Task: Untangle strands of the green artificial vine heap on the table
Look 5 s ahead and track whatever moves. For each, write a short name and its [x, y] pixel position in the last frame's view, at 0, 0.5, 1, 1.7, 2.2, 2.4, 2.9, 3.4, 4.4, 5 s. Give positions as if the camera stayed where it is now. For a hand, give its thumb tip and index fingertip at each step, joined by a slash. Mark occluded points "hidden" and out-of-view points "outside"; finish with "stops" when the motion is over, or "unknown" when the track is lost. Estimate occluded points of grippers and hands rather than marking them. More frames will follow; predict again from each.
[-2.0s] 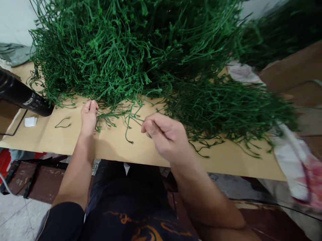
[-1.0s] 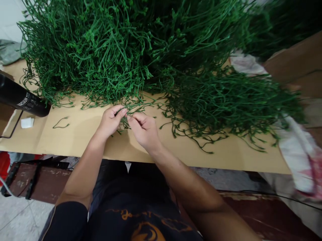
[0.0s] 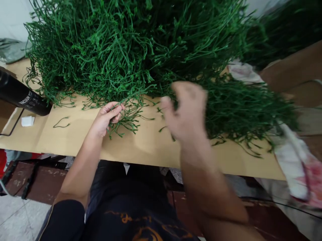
small tangled bunch of green vine sprigs: [126, 116] [121, 117] [121, 117] [112, 118] [130, 115] [134, 113] [131, 113] [136, 106] [119, 115] [107, 115]
green forked vine sprig: hidden hidden hidden hidden [106, 132] [106, 132] [97, 124] hidden hidden hidden
left hand: [124, 107]/[122, 111] [120, 102]/[121, 107] [117, 100]/[114, 106] [110, 102]/[110, 106] [88, 106]/[85, 110] [92, 117]/[89, 114] [107, 121]/[103, 123] [162, 106]/[162, 91] [112, 110]/[112, 107] [94, 106]/[95, 107]
right hand: [159, 102]/[166, 90] [124, 112]/[132, 120] [132, 112]/[139, 122] [109, 127]/[109, 119] [124, 110]/[126, 112] [132, 104]/[135, 107] [126, 105]/[130, 110] [124, 110]/[124, 110] [129, 112]/[125, 105] [124, 115]/[128, 116]

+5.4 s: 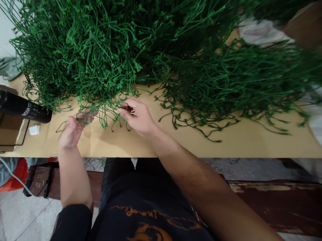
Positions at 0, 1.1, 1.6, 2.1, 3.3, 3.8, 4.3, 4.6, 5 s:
small tangled bunch of green vine sprigs: [102, 112] [109, 115] [106, 117] [110, 116] [109, 119] [109, 120] [103, 120] [104, 118] [106, 119]
left hand: [69, 115]/[85, 116] [104, 110]/[104, 112] [97, 111]/[98, 113] [103, 109]/[103, 113] [102, 107]/[102, 114] [108, 109]/[107, 115] [98, 106]/[97, 115] [96, 107]/[101, 109] [104, 112]/[105, 108]
right hand: [118, 110]/[123, 112] [122, 103]/[124, 113] [210, 69]/[204, 87] [131, 105]/[132, 83] [159, 95]/[165, 81] [115, 115]/[120, 122] [178, 100]/[171, 116] [206, 67]/[215, 48] [105, 118]/[111, 121]

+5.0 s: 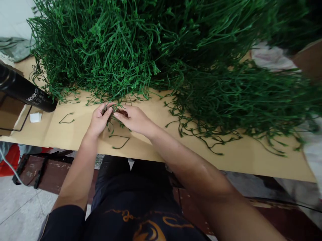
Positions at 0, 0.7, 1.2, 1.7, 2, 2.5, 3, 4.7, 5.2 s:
left hand: [114, 107]/[114, 104] [116, 108]/[112, 111] [116, 108]/[114, 112] [116, 106]/[116, 112] [118, 107]/[117, 111] [110, 100]/[108, 108] [115, 102]/[112, 109] [108, 97]/[109, 106] [115, 103]/[111, 110]
right hand: [113, 114]/[119, 118] [127, 99]/[135, 111] [124, 113]/[133, 124] [142, 101]/[144, 112] [149, 97]/[147, 108] [217, 71]/[214, 93] [205, 79]/[188, 82] [245, 72]/[248, 63] [119, 109]/[123, 115]

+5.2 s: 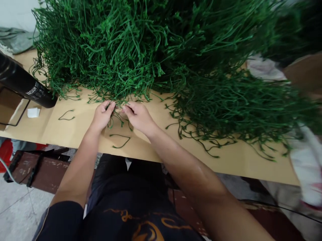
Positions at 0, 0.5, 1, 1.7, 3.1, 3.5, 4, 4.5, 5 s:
small tangled bunch of green vine sprigs: [117, 113] [117, 112] [121, 117] [120, 113] [125, 113] [126, 112] [123, 114] stops
left hand: [118, 102]/[113, 109] [115, 100]/[113, 109] [115, 107]/[116, 112] [121, 103]/[115, 108] [125, 106]/[117, 109] [123, 106]/[117, 110] [121, 107]/[118, 110] [118, 105]/[116, 109] [121, 106]/[118, 110]
right hand: [122, 108]/[125, 115] [128, 106]/[131, 116] [129, 114]/[133, 125] [124, 125]/[131, 125] unknown

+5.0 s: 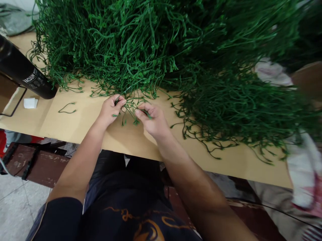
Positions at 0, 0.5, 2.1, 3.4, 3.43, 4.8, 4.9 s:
small tangled bunch of green vine sprigs: [128, 110] [128, 111] [125, 107] [120, 104] [120, 104] [124, 110] [124, 111]
left hand: [125, 101]/[122, 105] [125, 101]/[122, 105] [119, 98]/[116, 103] [117, 92]/[111, 101] [117, 91]/[111, 101] [127, 101]/[122, 106] [127, 101]/[122, 106]
right hand: [130, 110]/[137, 116] [139, 116]/[142, 122] [204, 93]/[186, 99] [267, 87]/[295, 74] [267, 87]/[295, 74] [138, 112]/[138, 125] [140, 109]/[138, 122]

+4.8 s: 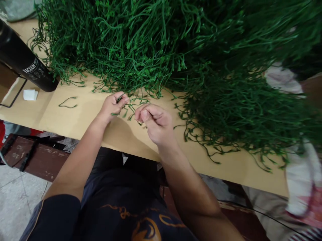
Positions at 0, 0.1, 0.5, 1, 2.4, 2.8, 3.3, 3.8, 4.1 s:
small tangled bunch of green vine sprigs: [127, 107] [127, 108] [128, 109] [127, 110] [124, 106] [113, 99] [121, 100] [120, 102] [104, 94]
left hand: [130, 99]/[124, 104] [130, 99]/[124, 104] [132, 99]/[131, 103] [127, 93]/[123, 102] [124, 86]/[122, 97] [108, 79]/[109, 91] [120, 82]/[118, 94] [120, 82]/[119, 94] [101, 78]/[103, 88]
right hand: [142, 110]/[141, 124] [143, 108]/[141, 121] [144, 106]/[140, 116] [127, 129]/[125, 138] [131, 101]/[125, 109] [138, 135]/[135, 144] unknown

